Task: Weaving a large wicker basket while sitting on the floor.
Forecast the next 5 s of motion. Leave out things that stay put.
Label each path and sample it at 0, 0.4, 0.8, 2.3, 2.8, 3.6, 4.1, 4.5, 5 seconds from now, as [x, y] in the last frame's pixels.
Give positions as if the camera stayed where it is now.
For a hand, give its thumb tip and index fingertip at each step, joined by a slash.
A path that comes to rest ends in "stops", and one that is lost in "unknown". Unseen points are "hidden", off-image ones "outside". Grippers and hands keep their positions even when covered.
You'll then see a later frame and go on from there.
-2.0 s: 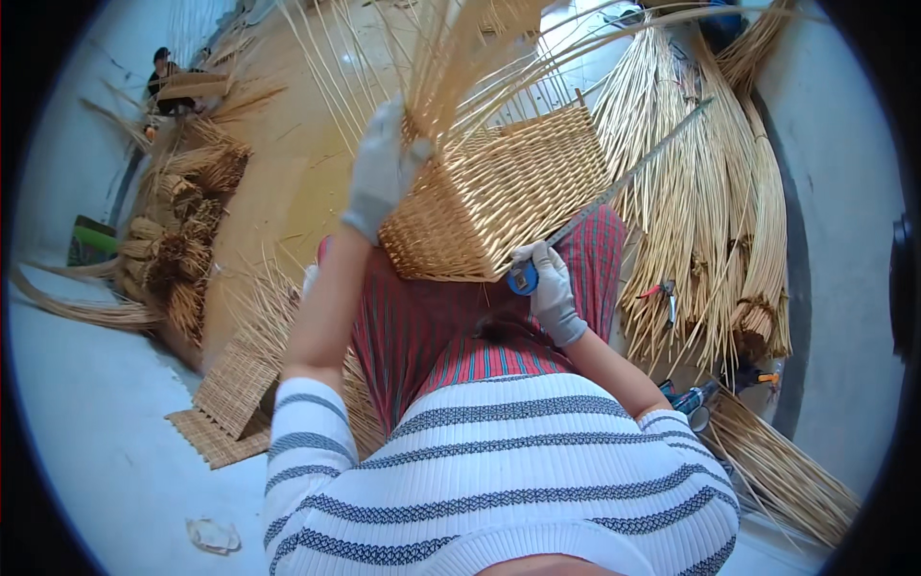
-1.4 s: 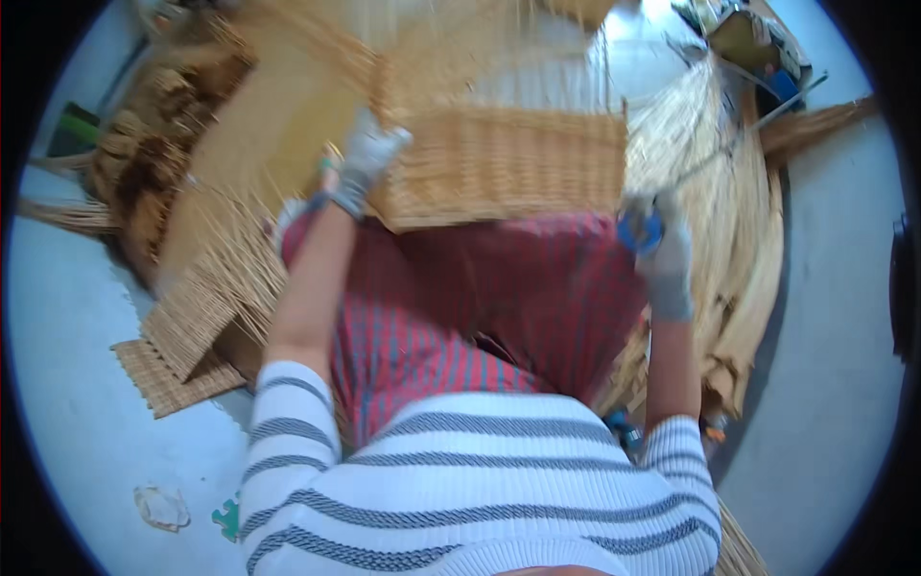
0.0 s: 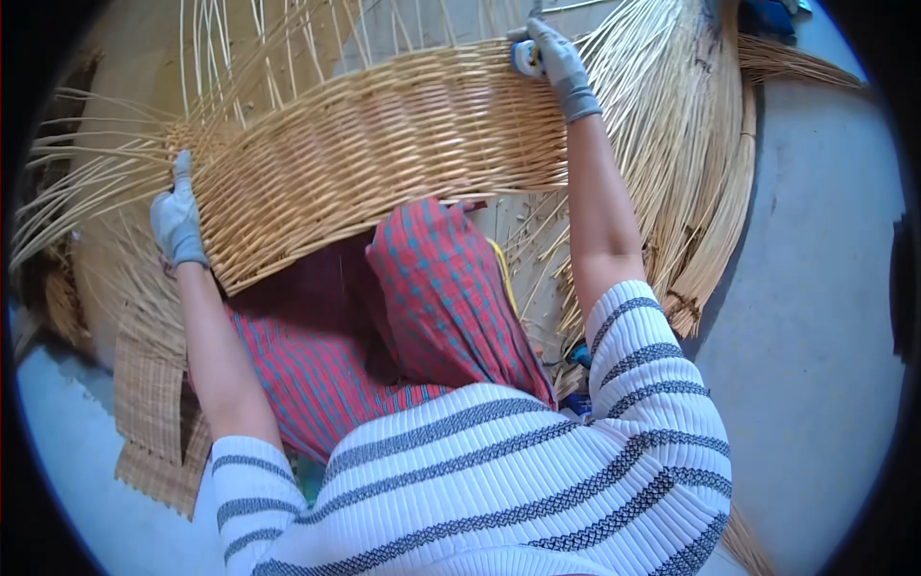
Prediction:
large wicker basket: [377, 151] [372, 140] [385, 133] [372, 139] [348, 149] [335, 194] [335, 184] [341, 187] [360, 168]
blue tape measure: [527, 58] [538, 66] [524, 86] [559, 130] [582, 175] [445, 96] [460, 86] [532, 58] [600, 84]
left hand: [184, 154]/[185, 204] [194, 141]/[192, 180] [378, 132]/[363, 109] [253, 238]/[233, 242] [262, 268]/[247, 269] [140, 242]/[113, 218] [145, 244]/[134, 211] [176, 235]/[171, 217] [156, 243]/[152, 220]
right hand: [534, 23]/[515, 31] [550, 30]/[528, 36] [541, 49]/[519, 41] [567, 106]/[538, 108] [601, 151]/[591, 136] [391, 83]/[401, 82] [410, 77]/[419, 82] [528, 58]/[526, 60] [584, 73]/[587, 69]

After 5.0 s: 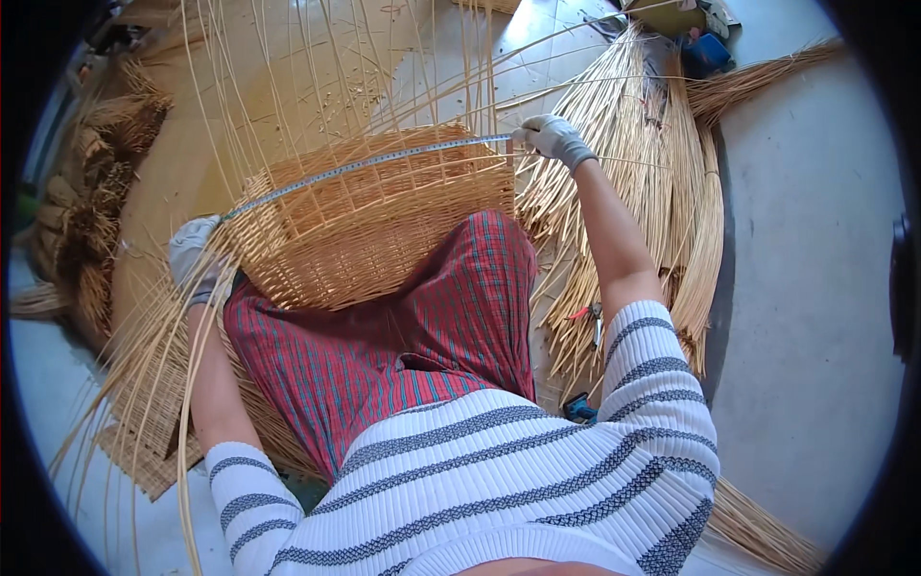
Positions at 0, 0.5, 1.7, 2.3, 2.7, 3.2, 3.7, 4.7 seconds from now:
large wicker basket: [367, 216] [366, 215] [371, 222] [362, 234] [371, 224] [376, 222] [370, 221] [381, 222]
left hand: [214, 234]/[215, 219] [216, 232]/[214, 217] [280, 275]/[269, 257] [266, 287]/[248, 269] [292, 268]/[273, 259] [313, 235]/[302, 241] [291, 249]/[283, 250] [300, 241]/[304, 248]
right hand: [515, 134]/[521, 134] [516, 132]/[521, 131] [536, 203]/[526, 201] [351, 177]/[361, 176] [393, 199]/[390, 216] [381, 190]/[386, 192] [317, 195]/[315, 223] [302, 188]/[277, 175]

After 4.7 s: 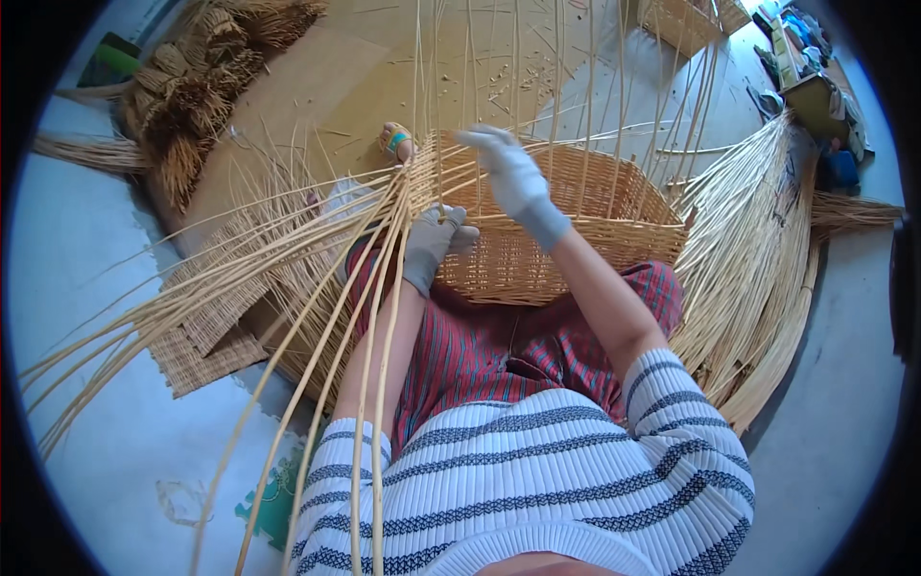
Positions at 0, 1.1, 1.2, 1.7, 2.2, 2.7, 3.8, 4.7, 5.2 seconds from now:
large wicker basket: [550, 223] [548, 226] [549, 227] [548, 243] [543, 227] [547, 230] [562, 235] [551, 234] [551, 234]
left hand: [461, 206]/[460, 214] [449, 189]/[442, 185] [451, 190]/[443, 183] [503, 239]/[486, 196] [523, 210]/[510, 221] [542, 188]/[506, 171] [639, 246]/[629, 244] [348, 206]/[343, 206] [389, 226]/[363, 191]
right hand: [491, 158]/[472, 134] [649, 243]/[674, 242] [653, 244]/[674, 245] [620, 290]/[651, 277] [605, 199]/[616, 181] [627, 229]/[627, 221] [694, 240]/[711, 232] [548, 278]/[548, 263] [324, 365]/[309, 330]

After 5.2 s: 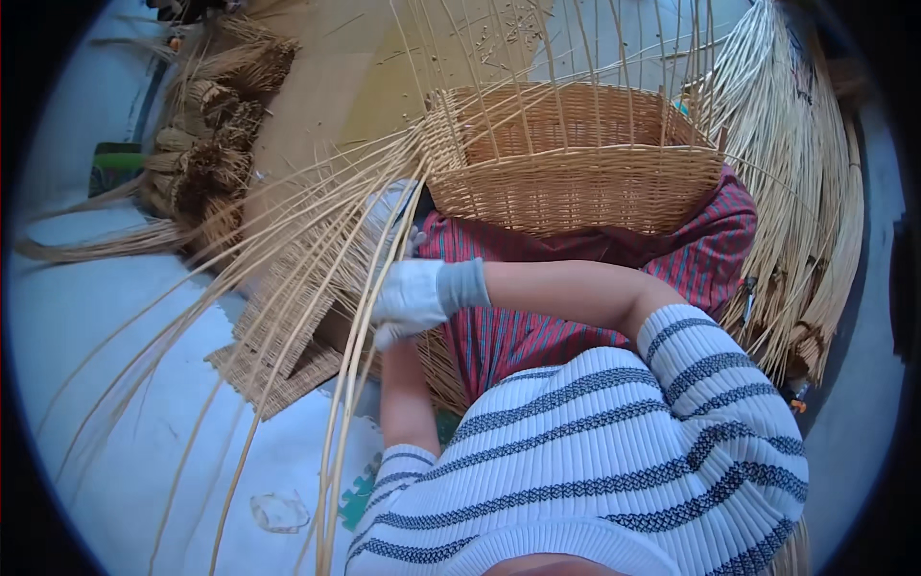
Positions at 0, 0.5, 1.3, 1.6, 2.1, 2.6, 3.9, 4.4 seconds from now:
left hand: [408, 196]/[376, 174] [335, 158]/[352, 137] [464, 170]/[429, 165] [452, 163]/[414, 160] [449, 178]/[435, 171] [513, 146]/[509, 152] [616, 138]/[611, 129] [637, 140]/[629, 154]
right hand: [382, 343]/[362, 314] [553, 115]/[544, 144] [536, 138]/[534, 130] [418, 62]/[405, 30] [590, 149]/[587, 143] [554, 83]/[557, 62] [702, 116]/[704, 108] [659, 71]/[661, 37]

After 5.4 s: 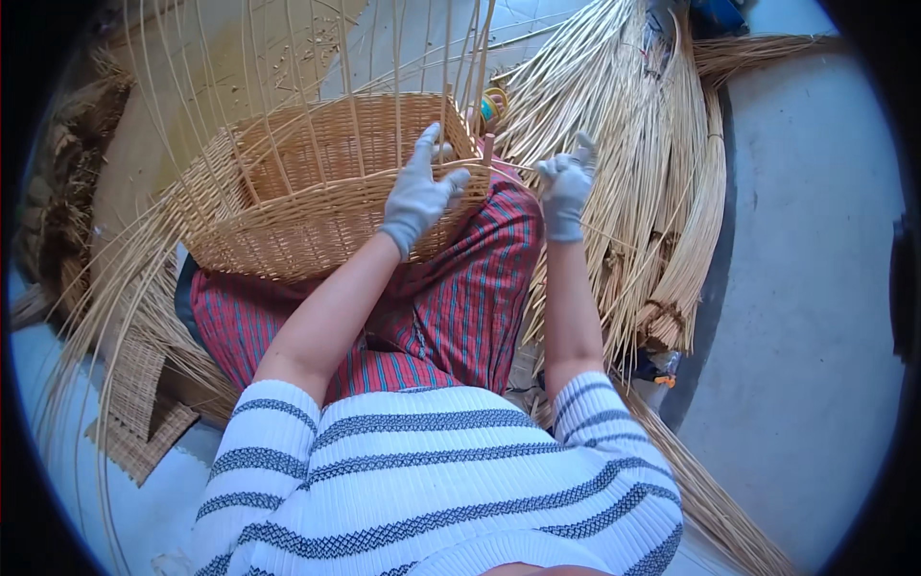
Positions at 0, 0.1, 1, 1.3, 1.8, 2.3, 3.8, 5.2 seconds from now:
large wicker basket: [331, 184] [331, 187] [325, 187] [248, 217] [248, 217] [248, 217] [268, 204] [319, 183]
left hand: [469, 170]/[440, 130] [472, 188]/[436, 137] [297, 208]/[287, 196] [190, 244]/[200, 239] [220, 243]/[198, 221] [224, 258]/[197, 225] [251, 184]/[229, 192] [381, 150]/[371, 168]
right hand: [576, 147]/[581, 133] [510, 166]/[510, 142] [497, 128]/[518, 126] [253, 208]/[248, 194] [206, 154]/[281, 142] [161, 145]/[179, 135] [320, 168]/[318, 167] [473, 102]/[480, 88]

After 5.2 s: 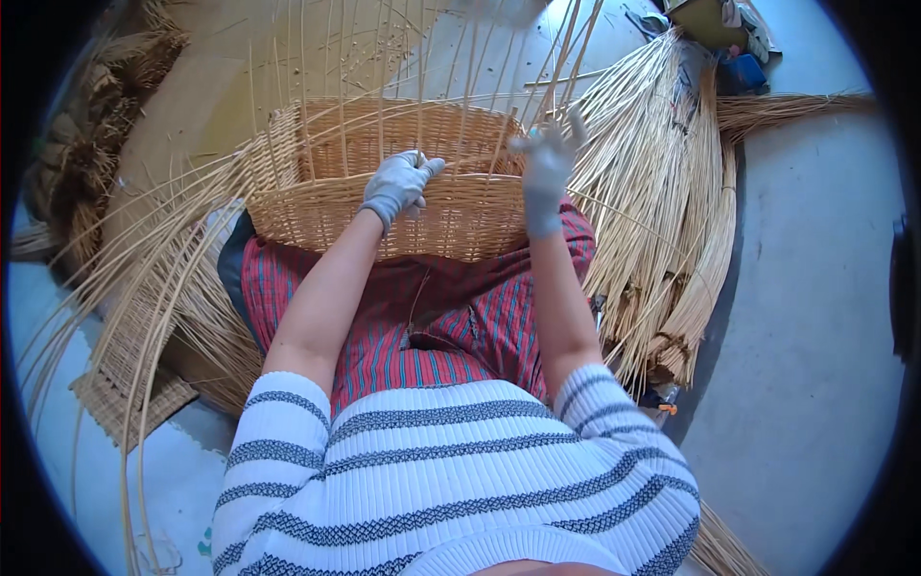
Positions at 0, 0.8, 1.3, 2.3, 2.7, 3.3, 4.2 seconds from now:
large wicker basket: [391, 180] [372, 195] [368, 194] [366, 182] [376, 179] [388, 181] [378, 183]
left hand: [442, 161]/[428, 177] [487, 176]/[478, 170] [191, 229]/[199, 226] [232, 224]/[216, 215] [281, 205]/[263, 194] [273, 201]/[258, 192] [324, 182]/[326, 190]
right hand: [526, 130]/[532, 119] [529, 197]/[540, 185] [301, 279]/[294, 270] [364, 160]/[354, 163] [362, 165]/[360, 160] [287, 85]/[301, 38] [377, 102]/[379, 89]

